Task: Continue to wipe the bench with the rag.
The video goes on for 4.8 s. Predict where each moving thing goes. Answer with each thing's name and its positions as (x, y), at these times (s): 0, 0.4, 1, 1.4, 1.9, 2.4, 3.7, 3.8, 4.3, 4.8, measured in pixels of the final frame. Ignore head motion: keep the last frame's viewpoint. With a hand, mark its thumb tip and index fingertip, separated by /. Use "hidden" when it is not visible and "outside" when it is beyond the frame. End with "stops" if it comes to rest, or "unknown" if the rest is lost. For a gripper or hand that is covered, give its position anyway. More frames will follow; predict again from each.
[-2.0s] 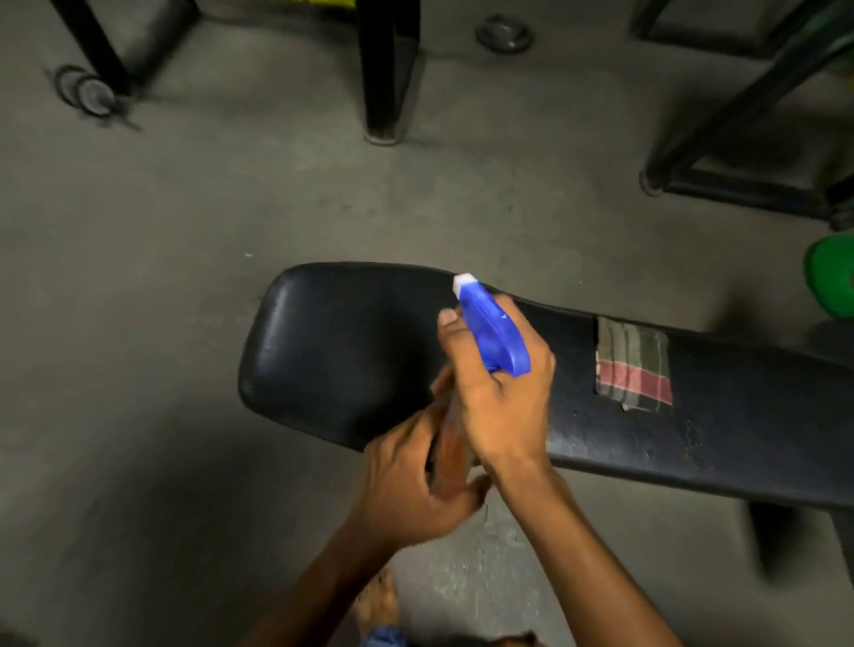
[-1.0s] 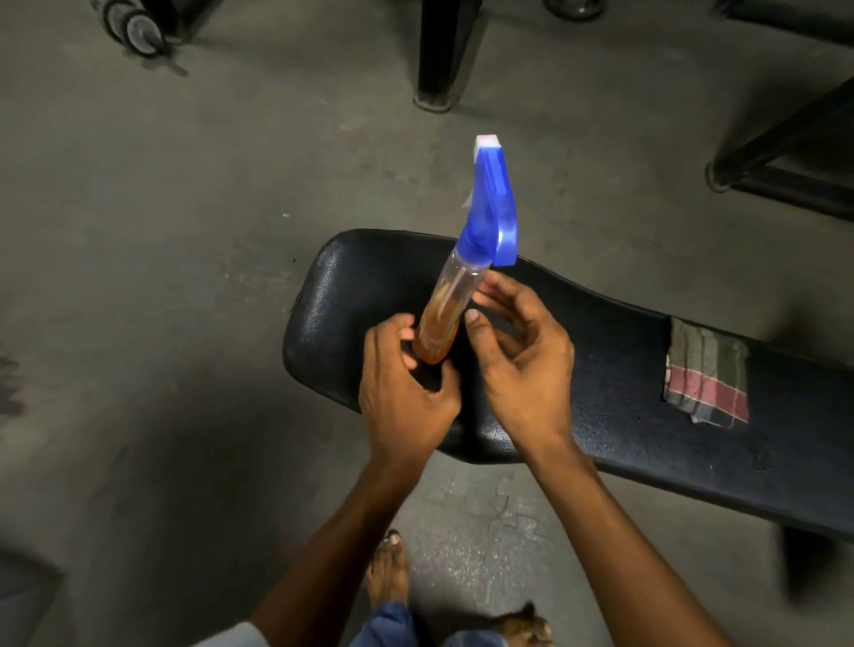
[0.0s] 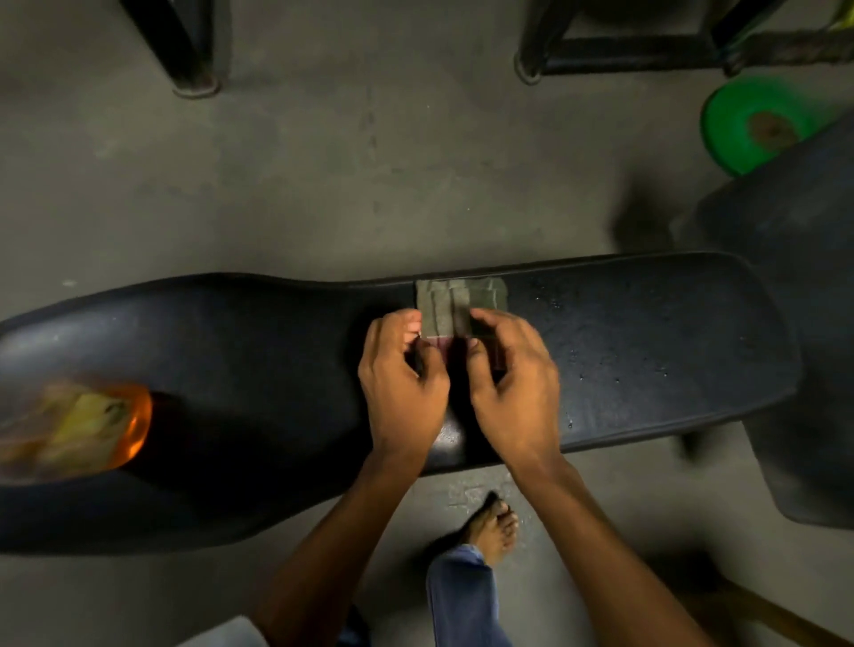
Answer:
folded green and pink plaid rag: (462, 327) (465, 325) (554, 310) (613, 306) (653, 314) (713, 314) (732, 366) (728, 353) (631, 357) (541, 379)
left hand: (420, 347)/(418, 318) (434, 321)/(425, 291) (486, 309)/(485, 283) (535, 311)/(534, 278) (596, 298)/(593, 268) (663, 292)/(656, 264) (649, 315)/(646, 285) (647, 318)/(643, 286) (586, 322)/(579, 294) (492, 377)/(474, 340)
right hand: (478, 344)/(475, 310) (450, 314)/(458, 271) (537, 297)/(556, 257) (603, 290)/(631, 256) (648, 296)/(674, 262) (706, 291)/(739, 261) (730, 346)/(760, 316) (728, 333)/(760, 307) (624, 345)/(643, 303) (523, 377)/(533, 328)

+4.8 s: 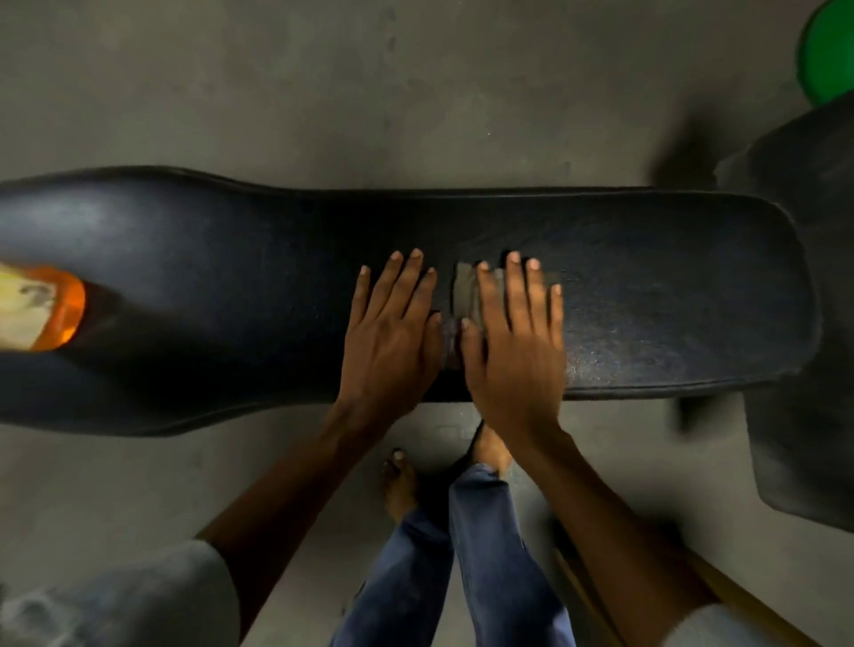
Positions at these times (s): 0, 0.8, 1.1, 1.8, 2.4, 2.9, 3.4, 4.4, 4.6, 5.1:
clear spray bottle with blue trigger head: (29, 308) (29, 308) (29, 308) (29, 308) (29, 308) (29, 308) (29, 308) (29, 308) (29, 308) outside
folded green and pink plaid rag: (499, 320) (366, 323) (331, 325) (451, 305) (517, 263) (629, 261) (761, 299) (380, 284) (320, 301) (319, 303)
left hand: (435, 309)/(426, 267) (299, 335)/(293, 296) (348, 336)/(328, 288) (484, 320)/(472, 260) (551, 270)/(542, 218) (658, 277)/(663, 223) (785, 343)/(798, 290) (298, 336)/(286, 300) (223, 361)/(202, 334) (36, 304)/outside
right hand: (472, 313)/(495, 260) (331, 326)/(341, 266) (395, 295)/(404, 241) (565, 283)/(599, 239) (684, 280)/(717, 241) (750, 295)/(774, 255) (821, 319)/(833, 289) (355, 294)/(373, 239) (288, 317)/(304, 254) (328, 299)/(342, 286)

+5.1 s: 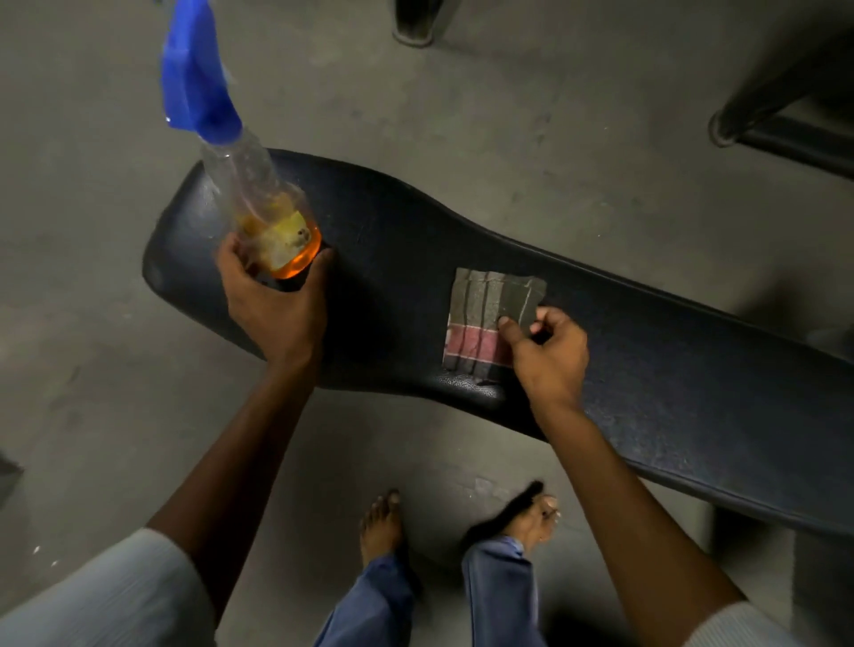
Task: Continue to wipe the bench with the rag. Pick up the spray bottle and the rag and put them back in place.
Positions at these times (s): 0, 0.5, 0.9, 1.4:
clear spray bottle with blue trigger head: (240, 167) (351, 186) (637, 342) outside
folded green and pink plaid rag: (491, 324) (531, 350) (703, 512) outside
left hand: (326, 250)/(248, 231) (365, 261)/(348, 261) (589, 419)/(560, 416) outside
right hand: (503, 324)/(514, 318) (551, 353)/(551, 336) (721, 521)/(716, 493) outside

